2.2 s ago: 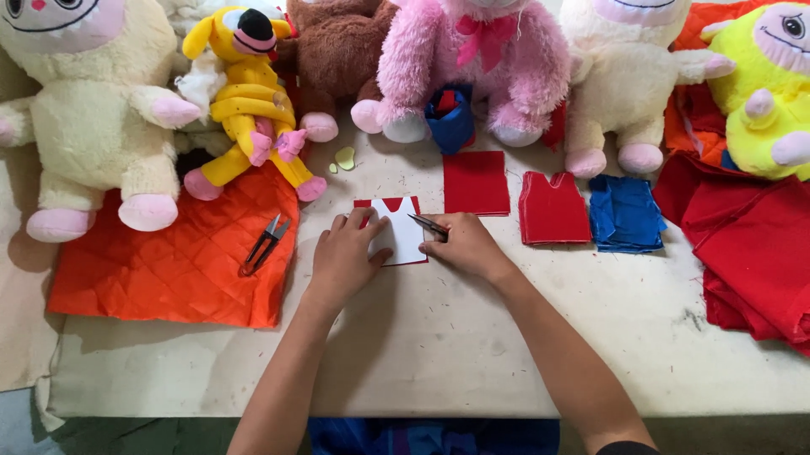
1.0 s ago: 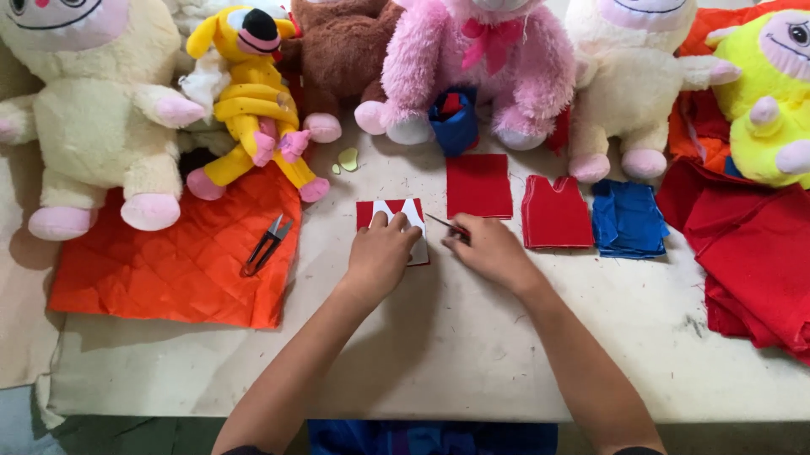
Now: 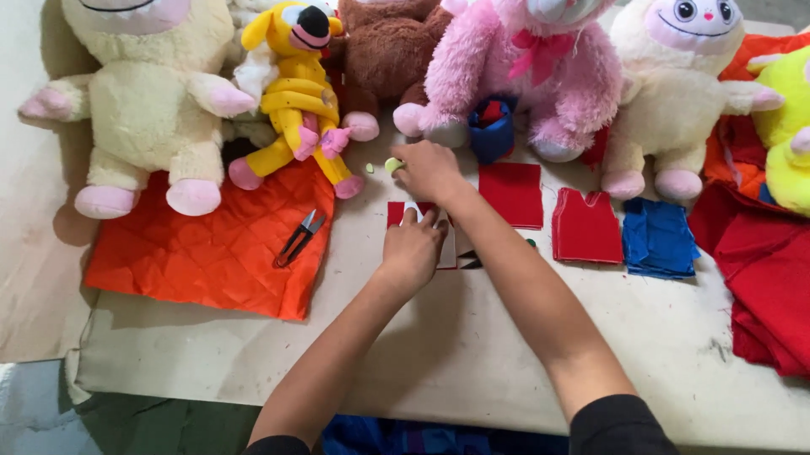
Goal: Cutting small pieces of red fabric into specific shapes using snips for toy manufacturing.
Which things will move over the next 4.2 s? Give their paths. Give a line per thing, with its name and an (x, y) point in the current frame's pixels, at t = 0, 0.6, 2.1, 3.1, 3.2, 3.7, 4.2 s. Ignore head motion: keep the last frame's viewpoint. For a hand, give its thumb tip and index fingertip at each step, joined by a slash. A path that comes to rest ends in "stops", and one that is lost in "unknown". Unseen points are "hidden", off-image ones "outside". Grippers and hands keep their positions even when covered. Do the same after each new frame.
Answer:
large yellow tailor's chalk: (394, 166) (472, 206) (471, 199) (461, 210) (461, 210) (462, 212) (458, 216)
left hand: (429, 253)/(437, 233) (432, 258)/(447, 226) (447, 260)/(452, 229) stops
right hand: (394, 171)/(395, 163) (471, 217)/(472, 202) (474, 201)/(469, 188) (462, 212)/(460, 197) (462, 212)/(459, 198) (464, 212)/(457, 202) (460, 216)/(453, 205)

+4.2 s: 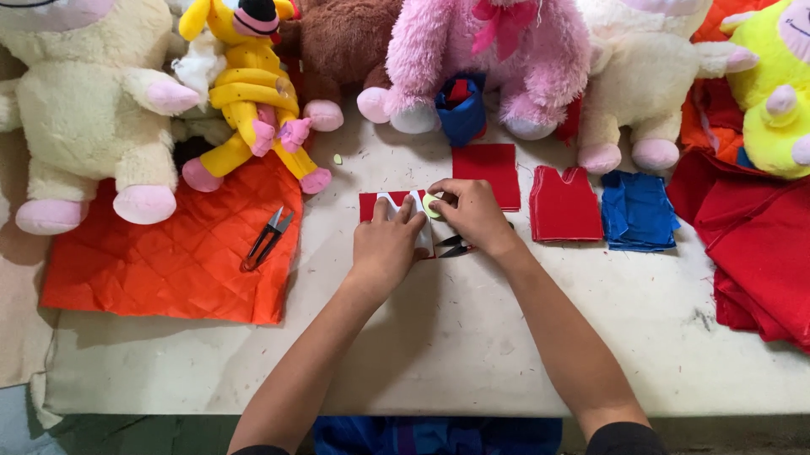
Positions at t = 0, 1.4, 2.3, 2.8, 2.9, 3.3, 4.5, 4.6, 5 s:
white paper vest template: (418, 227) (417, 226) (412, 221) (411, 220) (409, 221) stops
large yellow tailor's chalk: (432, 205) (420, 179) (451, 183) (403, 187) (398, 192) (398, 194) (394, 190) (393, 190) (397, 198)
right hand: (434, 204)/(426, 193) (418, 179)/(415, 169) (455, 183)/(449, 171) (405, 183)/(399, 178) (399, 187)/(393, 184) (398, 187)/(392, 188) (391, 183)/(388, 183) (390, 181)/(386, 182) (396, 189)/(395, 191)

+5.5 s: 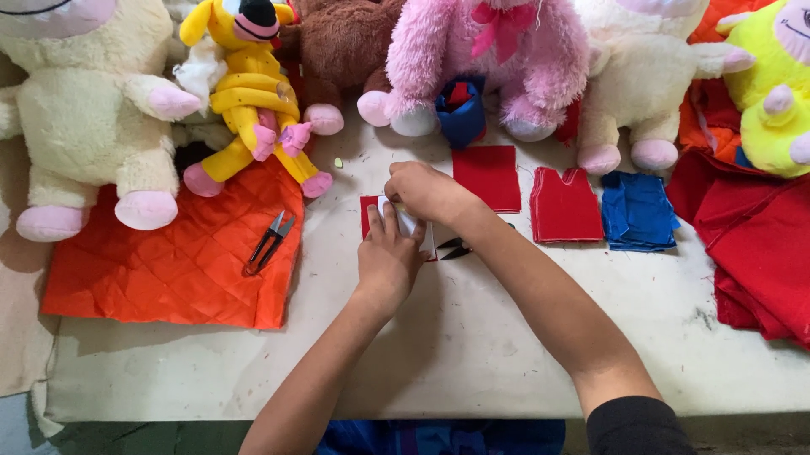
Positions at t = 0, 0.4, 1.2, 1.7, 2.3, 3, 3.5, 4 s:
white paper vest template: (406, 224) (404, 223) (404, 223) (404, 224) (403, 223) (404, 224) (407, 224) (418, 248)
left hand: (427, 252)/(421, 223) (426, 253)/(422, 222) (425, 251)/(421, 221) (425, 253)/(421, 222) (427, 253)/(422, 222) (424, 253)/(421, 222) (427, 253)/(422, 222) (406, 232)/(401, 227)
right hand: (401, 197)/(401, 208) (398, 196)/(398, 198) (405, 198)/(398, 197) (406, 194)/(401, 208) (408, 188)/(407, 201) (416, 183)/(415, 191) (436, 216)/(422, 213) (433, 226)/(419, 220)

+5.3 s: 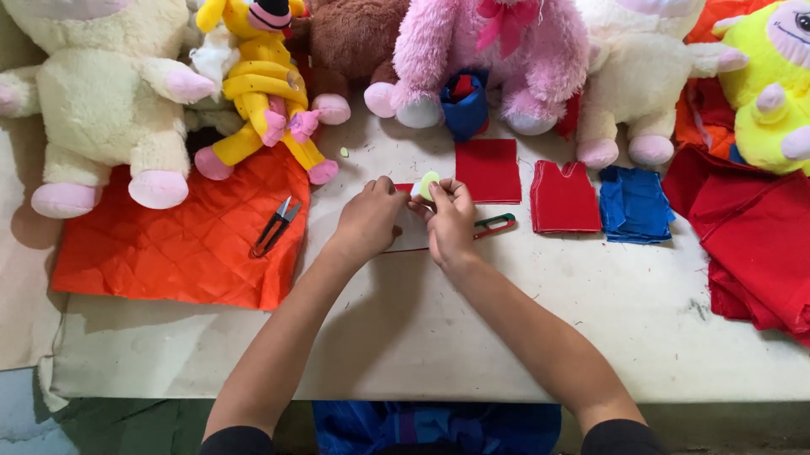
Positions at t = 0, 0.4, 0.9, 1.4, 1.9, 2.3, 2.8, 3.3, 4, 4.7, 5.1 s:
white paper vest template: (409, 230) (409, 230) (388, 228) (389, 226) (393, 214) (389, 212) stops
large yellow tailor's chalk: (429, 185) (398, 196) (395, 203) (393, 205) (368, 179) (371, 181) (374, 180) (373, 177) (374, 177) (374, 184) (375, 190)
left hand: (394, 232)/(403, 204) (390, 207)/(396, 190) (383, 195)/(383, 196) (384, 197)/(382, 198) (362, 178)/(362, 174) (365, 175)/(366, 172) (372, 177)/(368, 173) (368, 170)/(368, 174) (372, 171)/(371, 170) (373, 187)/(372, 190) (370, 196)/(369, 199)
right hand: (433, 184)/(438, 184) (405, 201)/(410, 198) (403, 218)/(407, 202) (387, 226)/(404, 203) (389, 226)/(402, 201) (387, 225)/(389, 195) stops

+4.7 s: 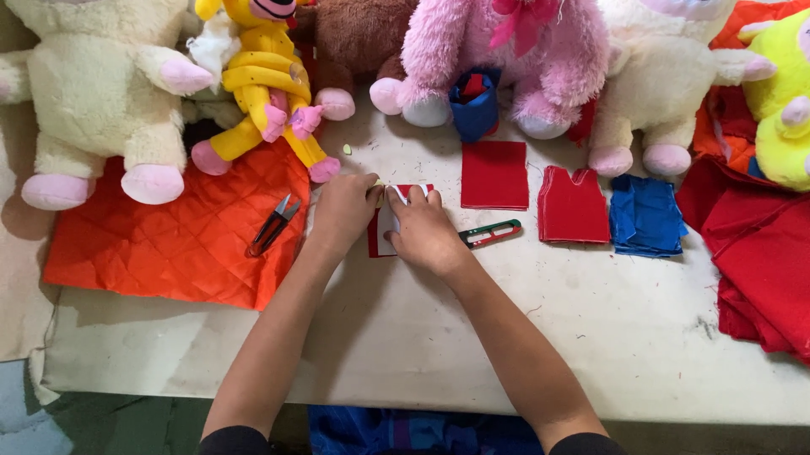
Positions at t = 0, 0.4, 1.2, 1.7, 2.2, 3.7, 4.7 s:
white paper vest template: (387, 222) (387, 222) (391, 221) (391, 221) (390, 222) (410, 218) (434, 171)
large yellow tailor's chalk: (378, 185) (380, 191) (378, 215) (377, 232) (371, 168) (379, 155) (425, 171)
left hand: (377, 188)/(376, 191) (374, 197)/(372, 200) (370, 222)/(373, 222) (369, 239)/(373, 235) (367, 165)/(369, 154) (375, 153)/(371, 138) (414, 167)/(417, 157)
right hand: (392, 232)/(394, 192) (394, 233)/(394, 193) (393, 232)/(394, 194) (392, 231)/(394, 195) (391, 232)/(394, 193) (409, 246)/(420, 199) (425, 174)/(439, 156)

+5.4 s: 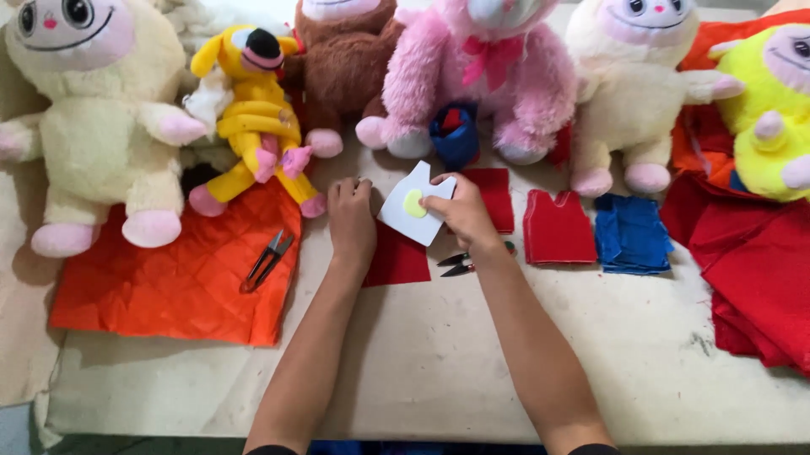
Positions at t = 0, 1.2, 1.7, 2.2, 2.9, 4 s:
green and red thread snips: (464, 262) (464, 262) (464, 262) (464, 262) (464, 262) (510, 181)
white paper vest template: (416, 203) (411, 207) (389, 194) (375, 184) (370, 173) hidden
large yellow tailor's chalk: (414, 202) (410, 204) (387, 193) (368, 180) (365, 172) hidden
small yellow chalk fragment: hidden (403, 230) (382, 217) hidden hidden hidden
red fabric square: (397, 259) (397, 259) (397, 259) (397, 259) (416, 227) (442, 192)
left hand: (363, 197)/(368, 185) (388, 190)/(391, 171) (362, 187)/(364, 172) (356, 167)/(359, 156) (420, 226)/(421, 212) (443, 173)/(445, 153)
right hand: (419, 205)/(430, 185) (411, 208)/(425, 188) (410, 201)/(424, 180) (397, 194)/(404, 176) (448, 215)/(443, 188) (512, 171)/(503, 154)

